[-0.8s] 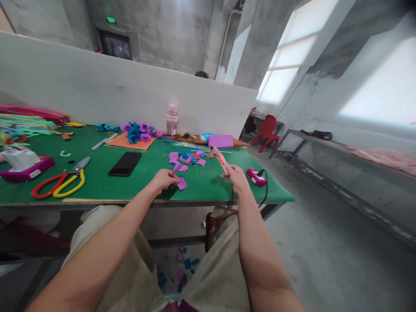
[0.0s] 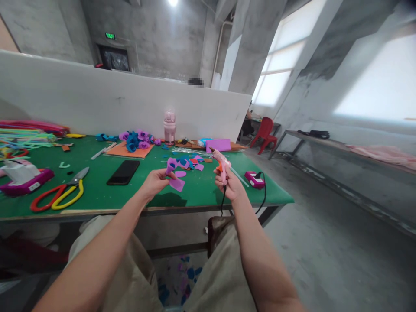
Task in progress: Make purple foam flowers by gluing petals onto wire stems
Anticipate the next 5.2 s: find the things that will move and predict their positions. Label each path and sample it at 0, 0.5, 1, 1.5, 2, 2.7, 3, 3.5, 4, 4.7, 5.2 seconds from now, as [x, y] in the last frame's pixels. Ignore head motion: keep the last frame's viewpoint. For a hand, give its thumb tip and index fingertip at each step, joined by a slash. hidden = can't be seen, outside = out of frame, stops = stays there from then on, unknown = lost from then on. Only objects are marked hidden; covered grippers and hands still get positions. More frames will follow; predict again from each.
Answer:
pink hot glue gun: [222, 163] [214, 167] [219, 168] [217, 168] [218, 168] [217, 167] [218, 166] [218, 166] [214, 167] [200, 166] [210, 175]
purple foam flower on wire stem: [171, 167] [173, 169] [170, 171] [169, 173] [170, 178] [173, 173] [178, 170] [181, 173] [163, 166] [166, 169] [170, 170]
purple foam petal: [177, 184] [176, 187] [168, 182] [165, 178] [164, 183] [177, 191] [178, 191] [181, 184] [184, 176] [183, 178] [177, 191]
left hand: [171, 183]/[177, 179] [172, 184]/[177, 183] [166, 184]/[170, 182] [170, 183]/[172, 182] [163, 185]/[163, 186] [178, 181]/[174, 188] [183, 183]/[177, 187] [180, 188]/[177, 190] [182, 174]/[177, 176] [186, 176]/[181, 178] [179, 186]/[173, 187]
right hand: [224, 163]/[219, 168] [215, 168]/[211, 174] [218, 166]/[215, 174] [216, 167]/[213, 173] [217, 169]/[215, 175] [216, 167]/[212, 174] [216, 166]/[213, 174] [217, 167]/[215, 173] [205, 172]/[209, 172] [188, 178]/[196, 170] [209, 176]/[206, 180]

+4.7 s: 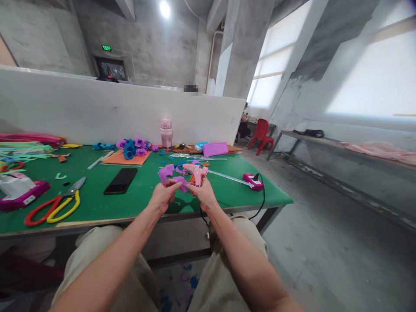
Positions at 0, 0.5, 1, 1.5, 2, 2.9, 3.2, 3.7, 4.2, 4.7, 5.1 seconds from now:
pink hot glue gun: [196, 172] [209, 180] [197, 189] [196, 190] [194, 191] [194, 191] [194, 191] [195, 190] stops
purple foam flower on wire stem: [163, 176] [167, 177] [173, 180] stops
purple foam petal: [181, 184] [176, 198] stops
left hand: [184, 182]/[179, 184] [177, 193]/[172, 194] [177, 195]/[175, 197] stops
right hand: [186, 184]/[193, 175] [206, 181]/[204, 185] [197, 195]/[198, 199] [196, 197]/[199, 204] [194, 198]/[199, 204] [194, 198]/[198, 204] [194, 198]/[199, 204] [195, 197]/[200, 203] stops

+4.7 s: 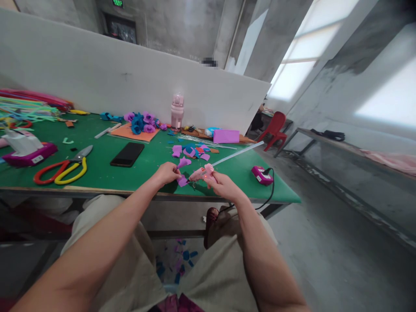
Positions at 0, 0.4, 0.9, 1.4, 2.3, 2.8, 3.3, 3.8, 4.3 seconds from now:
pink hot glue gun: [204, 173] [205, 173] [204, 173] [204, 173] [213, 169] [222, 161] [217, 167] [224, 169] [224, 169]
purple foam flower on wire stem: [183, 162] [183, 162] [183, 163] [183, 162] [182, 161] [169, 150] [172, 150] [178, 154] [183, 147]
purple foam petal: [183, 181] [183, 180] [182, 181] [183, 180] [187, 178] [178, 164] [179, 171] [187, 175] [201, 147]
left hand: [181, 177]/[180, 178] [182, 177]/[180, 178] [181, 177]/[180, 178] [181, 177]/[180, 178] [187, 174]/[181, 173] [176, 162]/[170, 162] [179, 164]/[175, 165] [186, 168]/[183, 168] [180, 158]/[181, 160]
right hand: [205, 179]/[208, 185] [205, 178]/[209, 185] [205, 179]/[209, 186] [204, 179]/[208, 186] [215, 173]/[213, 177] [221, 163]/[223, 170] [217, 161]/[216, 166] [190, 171]/[189, 174] [205, 148]/[201, 151]

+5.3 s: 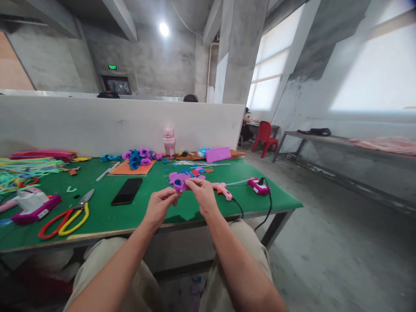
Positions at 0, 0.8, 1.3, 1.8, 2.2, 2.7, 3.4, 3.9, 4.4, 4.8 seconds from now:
right hand: [186, 181]/[183, 183] [185, 183]/[183, 184] [185, 183]/[183, 184] [185, 184]/[183, 186] [185, 184]/[183, 185] [185, 184]/[182, 186] [185, 184]/[182, 186] [186, 182]/[181, 187] [179, 193]/[177, 187] [178, 193]/[177, 190]

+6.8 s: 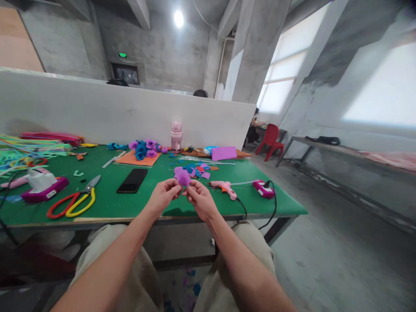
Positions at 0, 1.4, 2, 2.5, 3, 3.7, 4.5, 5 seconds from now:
left hand: [183, 187]/[180, 192] [179, 181]/[180, 186] [180, 183]/[178, 185] [180, 182]/[181, 184] [186, 188]/[186, 188] stops

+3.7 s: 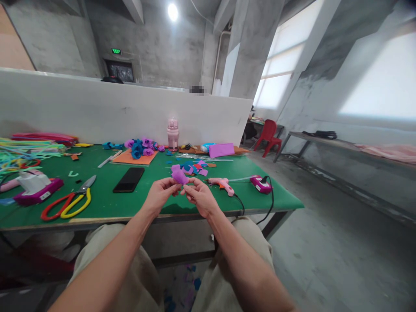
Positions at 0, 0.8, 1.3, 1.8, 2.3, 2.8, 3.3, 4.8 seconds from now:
pink hot glue gun: [222, 183] [222, 183] [222, 183] [222, 183] [224, 182] [218, 174] [226, 162] [199, 172]
purple foam flower on wire stem: [179, 176] [178, 177] [179, 173] [178, 174] [170, 169] stops
left hand: [183, 185]/[181, 186] [181, 185]/[181, 185] [183, 186]/[183, 184] [184, 186]/[184, 187] [176, 178]/[174, 178] stops
right hand: [184, 186]/[185, 183] [183, 188]/[185, 184] [185, 185]/[186, 180] [181, 188]/[184, 182] [227, 180]/[229, 185] [223, 178]/[225, 180] [229, 164]/[224, 168] [199, 182]/[197, 179]

